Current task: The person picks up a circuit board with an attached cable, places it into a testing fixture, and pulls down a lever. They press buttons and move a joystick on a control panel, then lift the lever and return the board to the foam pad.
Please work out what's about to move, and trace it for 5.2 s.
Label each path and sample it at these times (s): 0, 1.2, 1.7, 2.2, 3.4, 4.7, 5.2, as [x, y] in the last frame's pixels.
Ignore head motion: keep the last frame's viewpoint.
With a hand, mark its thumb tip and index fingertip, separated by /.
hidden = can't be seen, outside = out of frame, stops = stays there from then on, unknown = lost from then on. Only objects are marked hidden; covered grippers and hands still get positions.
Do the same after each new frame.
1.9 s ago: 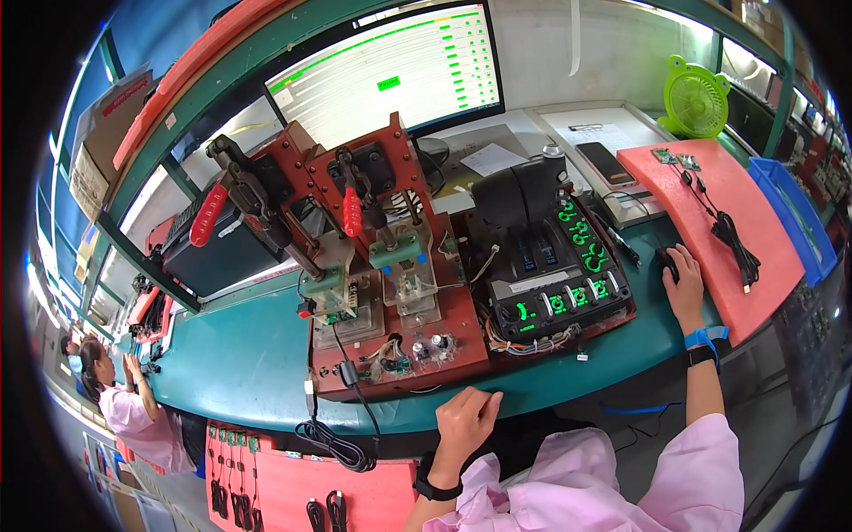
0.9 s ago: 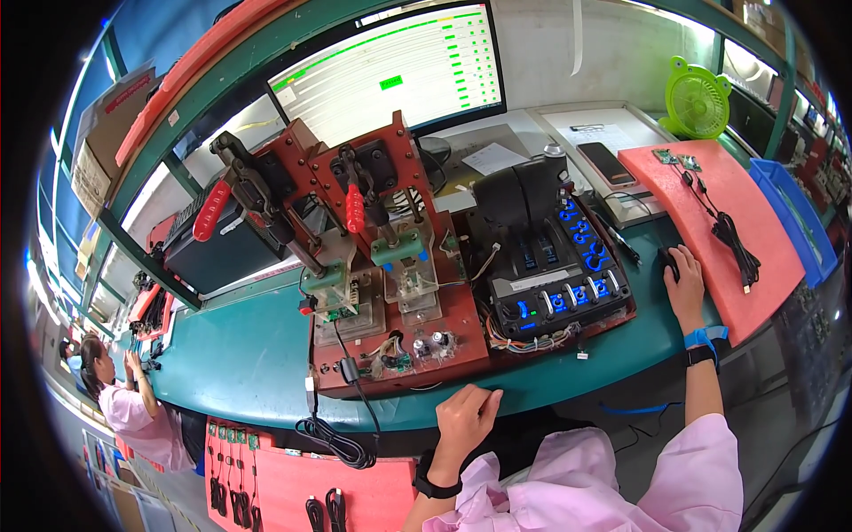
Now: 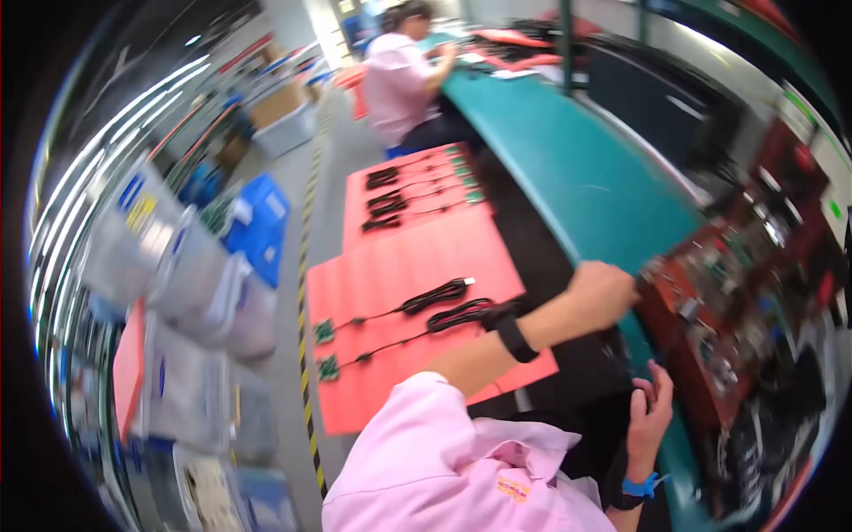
green circuit board with black USB cable: [739, 242] [739, 242] [739, 242] [739, 242] hidden [543, 326] [312, 361]
right hand: [637, 394]/[635, 386] [627, 388]/[634, 360] [617, 395]/[642, 362] [647, 385]/[660, 354] [672, 373]/[696, 334] [524, 426]/[518, 389] [516, 414]/[510, 398]

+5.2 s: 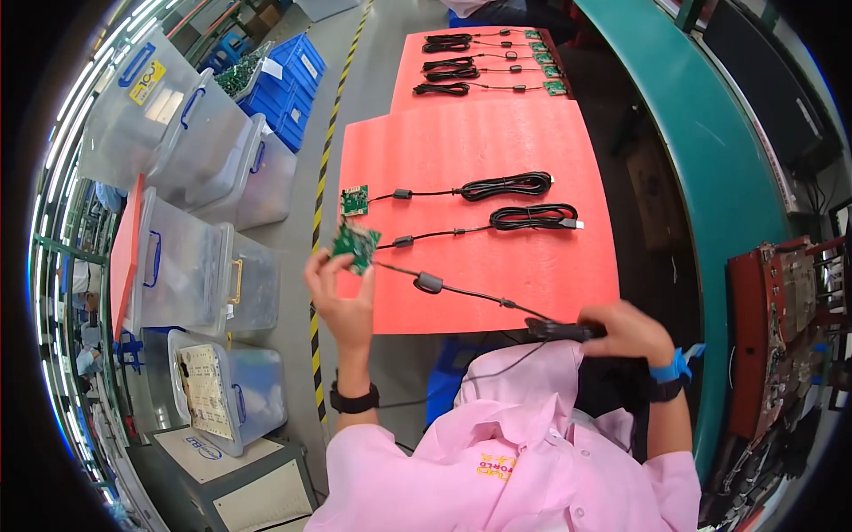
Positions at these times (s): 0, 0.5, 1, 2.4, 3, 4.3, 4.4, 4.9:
green circuit board with black USB cable: [355, 245] [358, 280] [353, 288] hidden hidden hidden hidden hidden
green circuit board with black USB cable: hidden hidden hidden hidden hidden [744, 352] [757, 322] [748, 336]
left hand: [369, 271]/[349, 261] [369, 295]/[346, 293] [361, 296]/[336, 295] [702, 392]/[696, 390] [693, 426]/[689, 418] [776, 455]/[790, 404] [776, 411]/[796, 360] [729, 363]/[777, 339]
right hand: [584, 354]/[580, 331] [552, 275]/[559, 243] [553, 292]/[554, 259] outside outside [660, 472]/[654, 451] [672, 468]/[662, 447] [685, 453]/[685, 437]

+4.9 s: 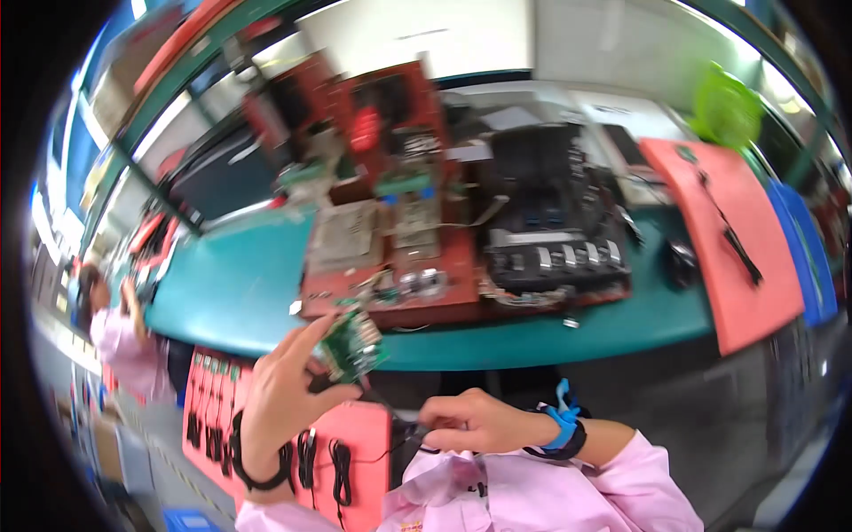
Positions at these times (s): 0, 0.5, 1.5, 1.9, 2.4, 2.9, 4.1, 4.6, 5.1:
green circuit board with black USB cable: [351, 343] [327, 233] [339, 235] [331, 248] [329, 242] [329, 243] [326, 245] [331, 240] [336, 237]
left hand: [349, 400]/[335, 327] [312, 260]/[322, 229] [187, 96]/[210, 92] [147, 65]/[175, 28] [242, 300]/[252, 278] [334, 438]/[336, 422] [327, 415]/[329, 401] [311, 386]/[312, 387] [295, 377]/[285, 381]
right hand: [425, 450]/[422, 437] [377, 414]/[355, 359] [397, 404]/[386, 381] [407, 417]/[396, 398] [400, 409]/[400, 397] [381, 413]/[369, 394] [360, 367]/[364, 380] [356, 362]/[361, 378] [358, 348]/[355, 351]

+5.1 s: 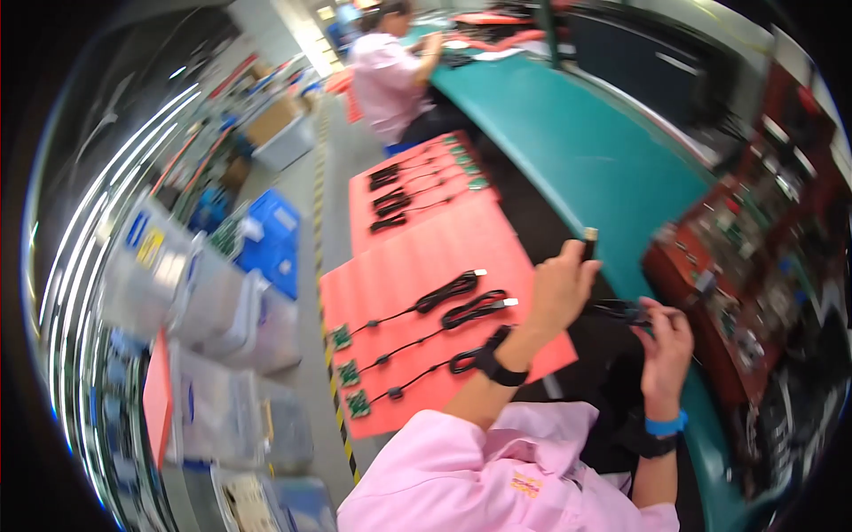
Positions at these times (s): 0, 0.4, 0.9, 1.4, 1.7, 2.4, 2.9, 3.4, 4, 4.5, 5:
left hand: [590, 263]/[578, 255] [633, 265]/[627, 250] [624, 252]/[619, 242] [667, 230]/[656, 221] [670, 233]/[660, 231] [654, 227]/[663, 224] [653, 214]/[649, 212] [651, 212]/[650, 211] [641, 240]/[665, 231] [658, 264]/[689, 243] [677, 275]/[708, 263]
right hand: [662, 312]/[657, 311] [652, 319]/[647, 319] [646, 321]/[640, 318] [679, 367]/[691, 364] [699, 313]/[707, 311] [655, 255]/[658, 250] [664, 231]/[667, 234] [653, 234]/[658, 229] [651, 257]/[659, 248] [665, 326]/[682, 309] [664, 321]/[697, 293]

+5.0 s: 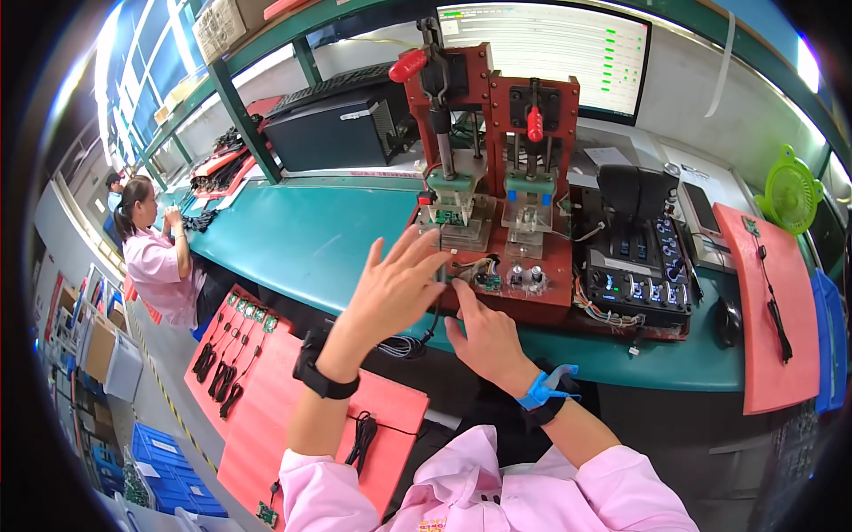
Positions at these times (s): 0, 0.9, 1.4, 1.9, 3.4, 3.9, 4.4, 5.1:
left hand: [428, 285]/[446, 255] [449, 291]/[464, 265] [470, 282]/[470, 265] [478, 285]/[473, 279] [428, 288]/[441, 262] [431, 296]/[443, 265] [434, 302]/[436, 262] [463, 297]/[450, 261]
right hand: [452, 323]/[460, 282] [464, 344]/[469, 291] [522, 368]/[522, 363] [520, 371]/[521, 367] [481, 334]/[491, 284] [485, 345]/[494, 289] [495, 344]/[506, 286] [509, 372]/[512, 336]

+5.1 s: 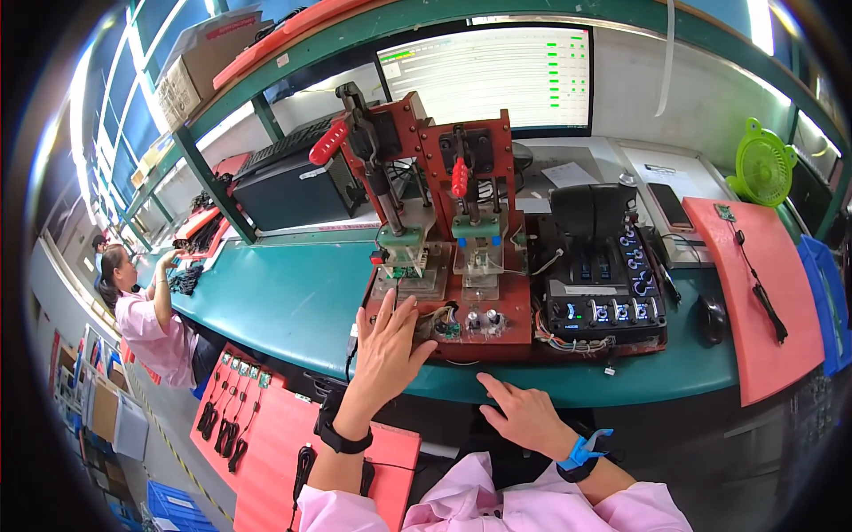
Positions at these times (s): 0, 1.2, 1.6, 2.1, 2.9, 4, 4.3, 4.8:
left hand: [431, 347]/[413, 313] [497, 367]/[486, 318] [493, 356]/[488, 312] [477, 358]/[467, 312] [498, 413]/[506, 385] [524, 383]/[512, 387] stops
right hand: [486, 410]/[484, 376] [497, 410]/[493, 403] [493, 412]/[490, 405] [497, 414]/[495, 406] [521, 420]/[524, 415] [577, 318]/[581, 315] [569, 316]/[577, 306] [613, 303]/[620, 294]

